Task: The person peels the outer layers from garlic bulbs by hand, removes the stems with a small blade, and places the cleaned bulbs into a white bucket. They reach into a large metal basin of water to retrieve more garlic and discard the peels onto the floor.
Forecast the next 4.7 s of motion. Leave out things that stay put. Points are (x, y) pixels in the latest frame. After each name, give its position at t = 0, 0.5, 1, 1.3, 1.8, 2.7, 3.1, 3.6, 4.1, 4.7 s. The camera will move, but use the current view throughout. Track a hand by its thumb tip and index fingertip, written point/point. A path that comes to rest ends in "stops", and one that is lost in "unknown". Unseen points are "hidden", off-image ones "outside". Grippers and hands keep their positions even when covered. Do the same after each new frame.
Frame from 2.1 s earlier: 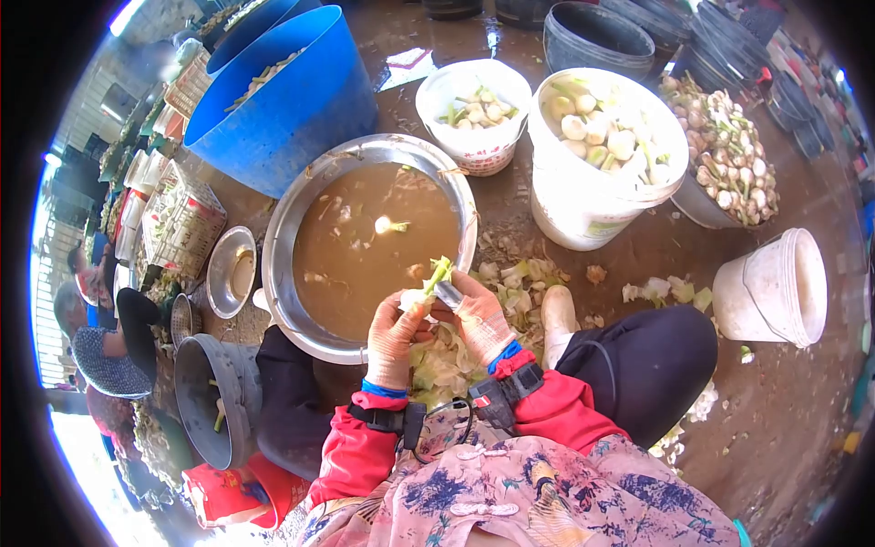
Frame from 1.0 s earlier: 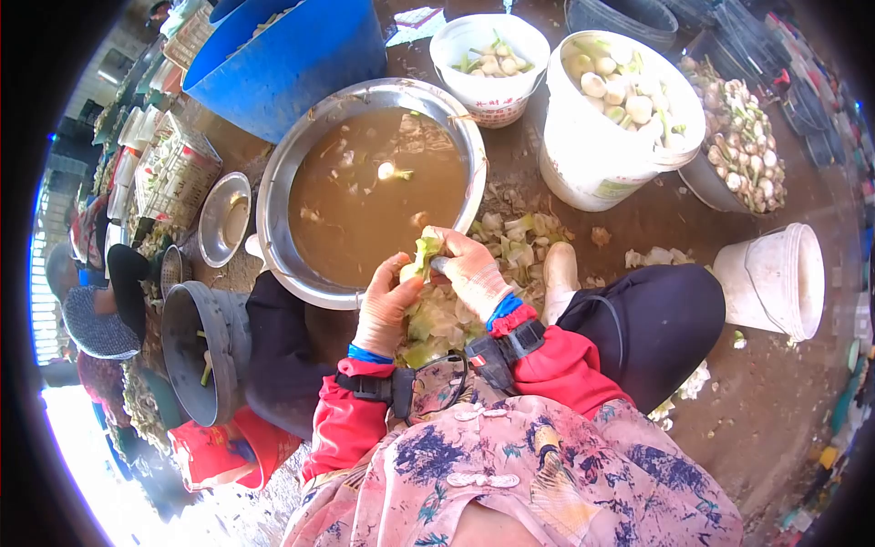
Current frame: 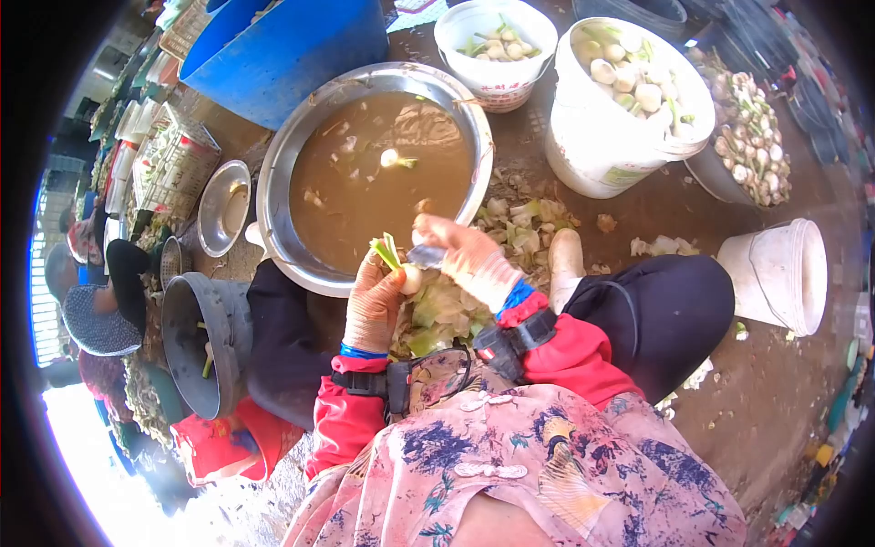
garlic bulb with green stem: (406, 276) (423, 269) (418, 280) (403, 277) (420, 284) hidden hidden hidden hidden hidden
garlic bulb with green stem: (391, 159) (391, 159) (391, 159) (391, 159) (391, 159) (417, 190) (431, 207) (435, 253) (391, 246) (390, 245)
small metal blade: (427, 256) (437, 244) (491, 211) (441, 265) (467, 239) (471, 218) (460, 218) (450, 237) (442, 247) (420, 268)
left hand: (396, 271)/(392, 242) (417, 273)/(425, 259) (429, 309)/(420, 259) (402, 292)/(407, 270) (417, 301)/(429, 277) (396, 180)/(403, 166) (427, 196)/(428, 192) (447, 264)/(426, 224) (361, 238)/(385, 224) (355, 241)/(357, 229)
right hand: (423, 254)/(415, 227) (431, 242)/(420, 226) (487, 218)/(483, 197) (436, 262)/(423, 239) (468, 237)/(462, 221) (473, 212)/(464, 202) (463, 223)/(455, 200) (449, 240)/(445, 215) (441, 242)/(419, 222) (407, 268)/(406, 260)

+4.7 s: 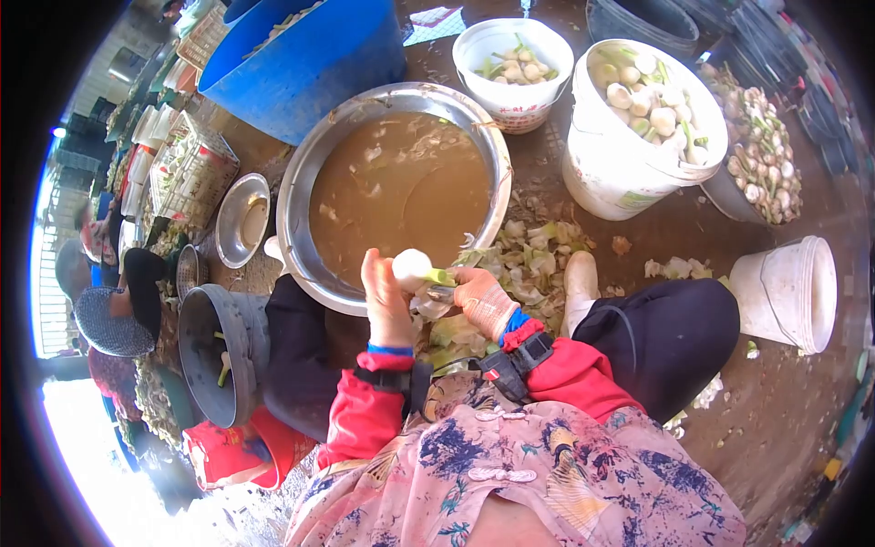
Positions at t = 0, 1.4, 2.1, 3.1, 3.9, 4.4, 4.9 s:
garlic bulb with green stem: (412, 269) (426, 317) (399, 305) (419, 295) (419, 287) (428, 305) (408, 321)
small metal blade: (440, 293) (450, 299) (435, 339) (456, 284) (442, 288) (469, 261) (433, 310)
left hand: (378, 267)/(378, 252) (409, 290)/(422, 295) (372, 287)/(404, 287) (396, 287)/(407, 266) (398, 273)/(404, 266) (410, 303)/(415, 272) (383, 297)/(398, 282)
right hand: (428, 293)/(426, 284) (464, 298)/(449, 270) (440, 337)/(421, 340) (446, 267)/(433, 256) (442, 285)/(441, 255) (481, 277)/(473, 255) (442, 310)/(416, 299)

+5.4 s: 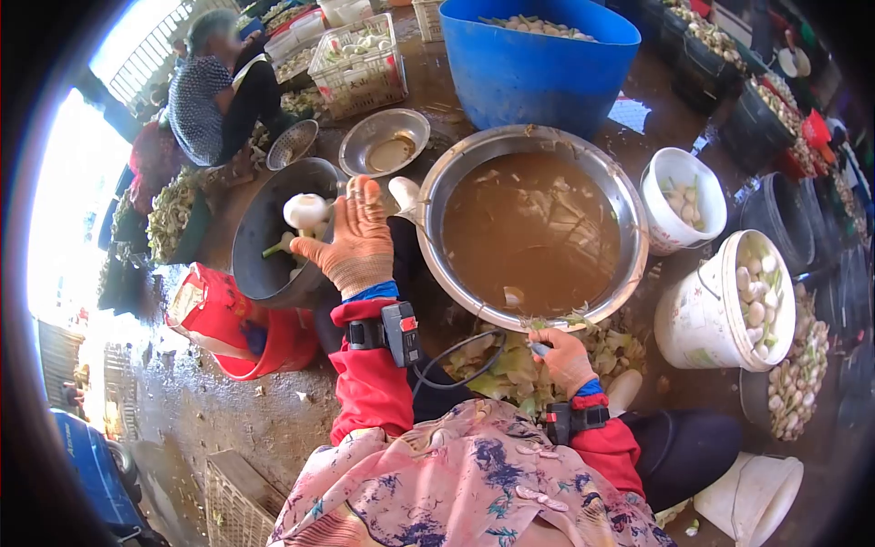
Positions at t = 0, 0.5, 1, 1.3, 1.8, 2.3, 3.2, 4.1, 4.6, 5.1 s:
small metal blade: (539, 349) (532, 353) (735, 421) (754, 479) (764, 499) (750, 494) (761, 456) (793, 403) hidden hidden
empty white plastic bucket: (749, 498) (749, 498) (749, 498) (749, 498) (754, 502) (755, 481) (760, 431) (763, 423) stops
left hand: (291, 238)/(341, 185) (542, 334)/(541, 340) (573, 336)/(574, 282) (584, 334)/(579, 327) (558, 349)/(548, 344) (590, 356)/(579, 351) (666, 330)/(658, 320) (804, 410)/(784, 408) (602, 328)/(601, 278) (552, 338)/(552, 319)
right hand: (539, 350)/(531, 339) (538, 358)/(540, 354) (734, 406)/(736, 400) (750, 481)/(749, 475) (766, 501)/(773, 502) (751, 495)/(755, 489) (761, 461)/(769, 448) (784, 417)/(797, 397) (801, 399)/(813, 386) (666, 223)/(667, 211)

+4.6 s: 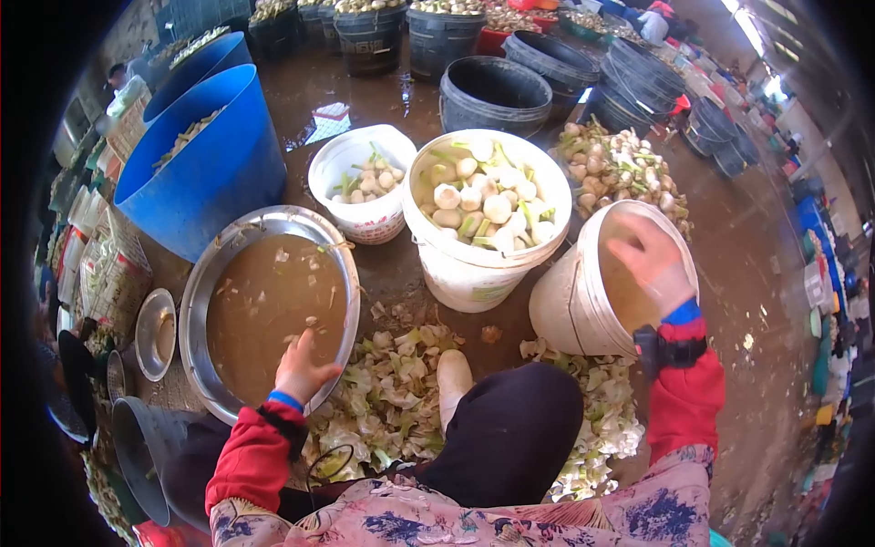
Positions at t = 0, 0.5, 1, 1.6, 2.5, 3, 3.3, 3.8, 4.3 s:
white garlic bulb with short yellowish stem: hidden hidden hidden (350, 251) (292, 380) (317, 405) (307, 432) (291, 404) (292, 407)
left hand: (338, 371)/(307, 332) (327, 403)/(316, 388) (325, 402)/(316, 383) (353, 315)/(304, 246) (285, 390)/(298, 347) (317, 421)/(332, 371) (295, 469)/(306, 390) (275, 401)/(284, 369) (280, 411)/(283, 376)
right hand: (614, 244)/(621, 216) (318, 234)/(318, 220) (444, 170)/(431, 161) (374, 251)/(365, 225) (321, 385)/(310, 379) (323, 401)/(309, 381) (323, 336)/(325, 331) (309, 397)/(301, 387) (314, 412)/(319, 390)

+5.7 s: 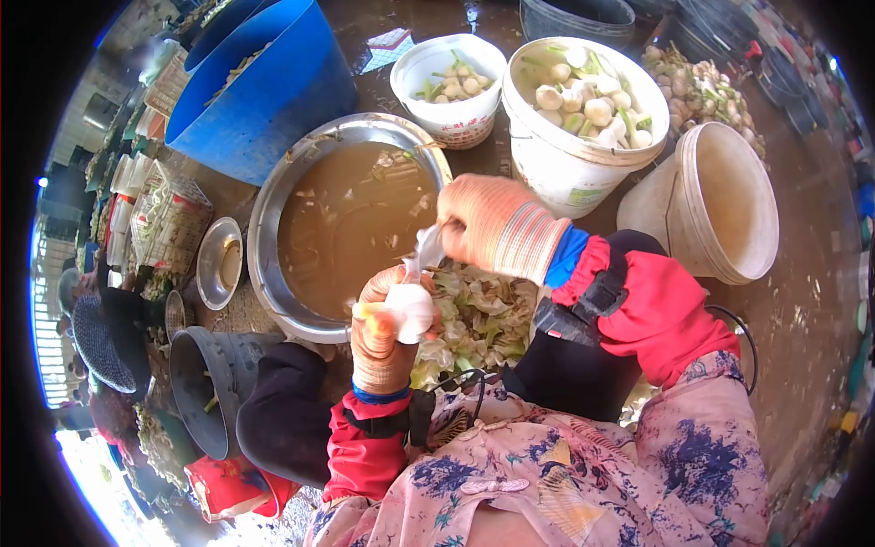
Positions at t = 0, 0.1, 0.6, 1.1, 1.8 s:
white garlic bulb with short yellowish stem: (407, 310) (398, 311) (399, 277) (373, 272) (385, 287)
left hand: (378, 324)/(406, 271) (355, 320)/(398, 267) (374, 292)/(383, 266) (340, 282)/(352, 262) (358, 280)/(385, 271)
right hand: (452, 227)/(455, 223) (460, 216)/(466, 208) (421, 234)/(397, 206) (415, 274)/(420, 251) (415, 289)/(398, 252)

